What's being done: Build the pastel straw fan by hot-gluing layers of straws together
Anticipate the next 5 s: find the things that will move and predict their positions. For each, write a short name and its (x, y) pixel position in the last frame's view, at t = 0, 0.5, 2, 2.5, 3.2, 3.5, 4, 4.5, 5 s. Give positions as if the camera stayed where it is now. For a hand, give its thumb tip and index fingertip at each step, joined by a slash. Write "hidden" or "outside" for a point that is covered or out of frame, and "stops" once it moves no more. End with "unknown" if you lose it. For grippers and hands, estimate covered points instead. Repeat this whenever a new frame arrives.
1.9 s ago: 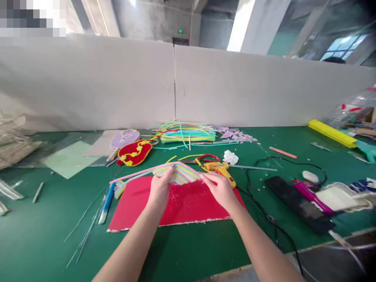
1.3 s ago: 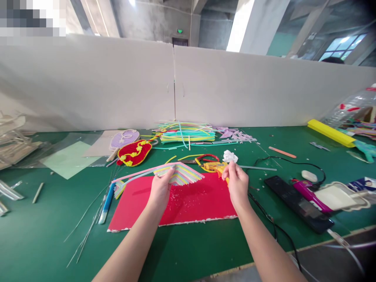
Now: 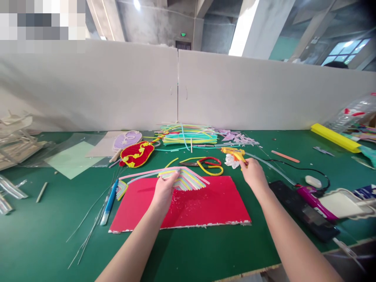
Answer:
pastel striped chevron fan piece: (184, 179) (186, 182) (174, 172) (175, 172) (182, 180) (193, 198) (199, 198) stops
left hand: (181, 171)/(179, 169) (184, 172)/(183, 172) (168, 166)/(166, 165) (169, 166)/(166, 165) (173, 175)/(173, 177) (186, 209)/(185, 229) (202, 218)/(197, 192) (214, 220)/(210, 195) (206, 215)/(201, 191)
right hand: (240, 160)/(243, 163) (199, 168)/(199, 170) (195, 177)/(191, 174) (195, 176)/(193, 177) (204, 183)/(202, 187) (217, 198)/(216, 204) (221, 195)/(223, 201) (219, 196)/(216, 193) (219, 193)/(217, 194)

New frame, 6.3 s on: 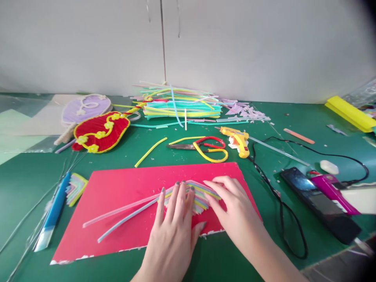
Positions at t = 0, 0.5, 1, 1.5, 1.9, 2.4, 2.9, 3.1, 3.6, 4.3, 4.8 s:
left hand: (202, 218)/(194, 195) (197, 215)/(194, 194) (196, 213)/(193, 194) (196, 213)/(194, 195) (198, 214)/(197, 195) (198, 214)/(194, 194) (196, 213)/(193, 194) (195, 213)/(195, 196) (194, 220)/(203, 199) stops
right hand: (210, 194)/(204, 184) (201, 189)/(195, 182) (201, 189)/(196, 183) (201, 190)/(195, 182) (201, 188)/(197, 179) (201, 189)/(196, 180) (201, 190)/(195, 182) (200, 189)/(196, 183) (219, 193)/(213, 186) (215, 196)/(209, 190) (217, 195)/(211, 191)

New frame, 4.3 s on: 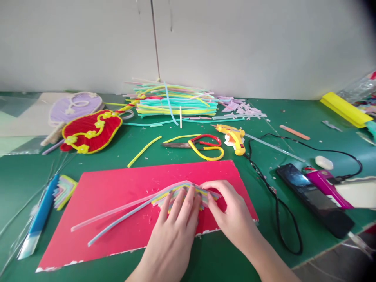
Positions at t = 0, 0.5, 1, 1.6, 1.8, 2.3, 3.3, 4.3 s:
left hand: (188, 223)/(199, 199) (188, 223)/(199, 200) (192, 223)/(201, 201) (195, 223)/(205, 201) (198, 223)/(206, 201) (192, 221)/(209, 201) (200, 222)/(211, 201) (191, 209)/(195, 204)
right hand: (210, 195)/(204, 189) (212, 194)/(206, 189) (212, 192)/(206, 186) (223, 192)/(217, 189) (220, 195)/(212, 193) (224, 192)/(217, 191) (233, 193)/(222, 198) (222, 193)/(215, 187)

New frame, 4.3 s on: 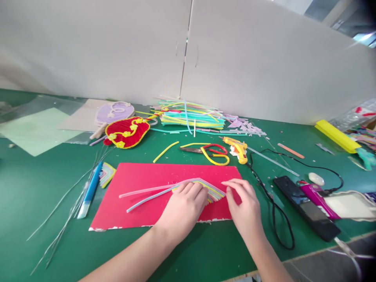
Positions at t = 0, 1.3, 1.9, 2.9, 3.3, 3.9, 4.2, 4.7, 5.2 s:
pastel striped chevron fan piece: (199, 190) (209, 186) (201, 169) (189, 159) (186, 159) (184, 162) (190, 172) (194, 174) (198, 174)
left hand: (205, 197)/(207, 195) (179, 182)/(184, 171) (190, 167)/(185, 166) (182, 162)/(186, 166) (190, 169)/(190, 164) (181, 160)/(185, 163) (188, 168)/(184, 161) (183, 165)/(182, 165) (185, 166)/(181, 163)
right hand: (229, 189)/(223, 184) (198, 178)/(198, 176) (214, 160)/(210, 159) (212, 161)/(212, 164) (209, 162)/(208, 164) (212, 168)/(206, 170) (209, 192)/(212, 176) (224, 180)/(217, 173) (223, 176)/(218, 176)

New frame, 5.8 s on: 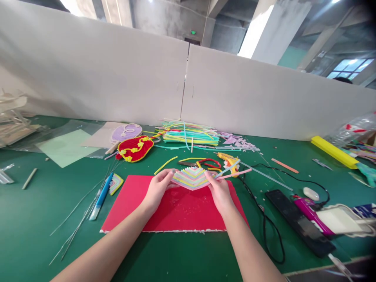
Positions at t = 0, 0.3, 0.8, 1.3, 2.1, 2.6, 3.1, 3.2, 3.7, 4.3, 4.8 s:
pastel striped chevron fan piece: (192, 178) (193, 178) (193, 180) (187, 195) stops
white pipe-cleaner straw: hidden hidden hidden hidden hidden hidden (196, 122) (200, 111) (195, 164) (197, 211) (198, 216)
curved light blue pipe-cleaner straw: (185, 136) (185, 136) (185, 136) (185, 136) (185, 136) (185, 136) (191, 119) (193, 115) (179, 144) stops
left hand: (175, 171)/(179, 172) (183, 179)/(180, 177) (181, 176)/(179, 172) (175, 179)/(174, 185) (170, 179)/(173, 185) (171, 179)/(173, 184) (170, 179)/(173, 184) (170, 178)/(173, 185) (163, 170)/(167, 171) (169, 209)/(167, 213) (156, 206)/(154, 200)
right hand: (206, 173)/(205, 173) (207, 172)/(205, 172) (210, 170)/(209, 165) (230, 169)/(231, 164) (192, 140)/(193, 136) (192, 140)/(193, 136) (208, 118)/(205, 118) (211, 112)/(210, 112) (217, 167)/(214, 168) (217, 214)/(213, 213) (198, 216)/(195, 218)

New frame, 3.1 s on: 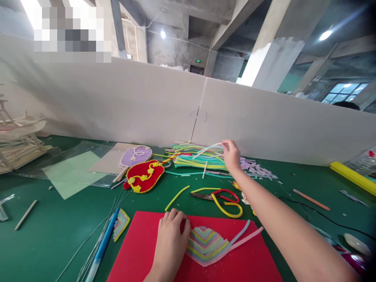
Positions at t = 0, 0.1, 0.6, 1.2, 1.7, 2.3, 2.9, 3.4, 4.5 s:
red fan with yellow flowers: (145, 175) (145, 175) (145, 175) (145, 175) (145, 175) (145, 175) (145, 175) (147, 174) (161, 151)
white pipe-cleaner straw: (210, 147) (216, 138) (219, 205) (225, 276) outside outside outside (256, 277) (281, 265)
curved light blue pipe-cleaner straw: (205, 145) (207, 141) (194, 172) stops
left hand: (186, 218)/(188, 225) (185, 218)/(188, 226) (180, 210)/(183, 210) (190, 275)/(186, 276) (174, 269)/(168, 252) outside/(196, 263) (147, 187)/(142, 176) (147, 167)/(145, 162) (147, 134)/(148, 136)
right hand: (223, 145)/(221, 144) (228, 139)/(226, 139) (247, 213)/(243, 214) outside/(246, 280) outside outside (232, 281)/outside (256, 280)/(252, 280) (273, 259)/(266, 248)

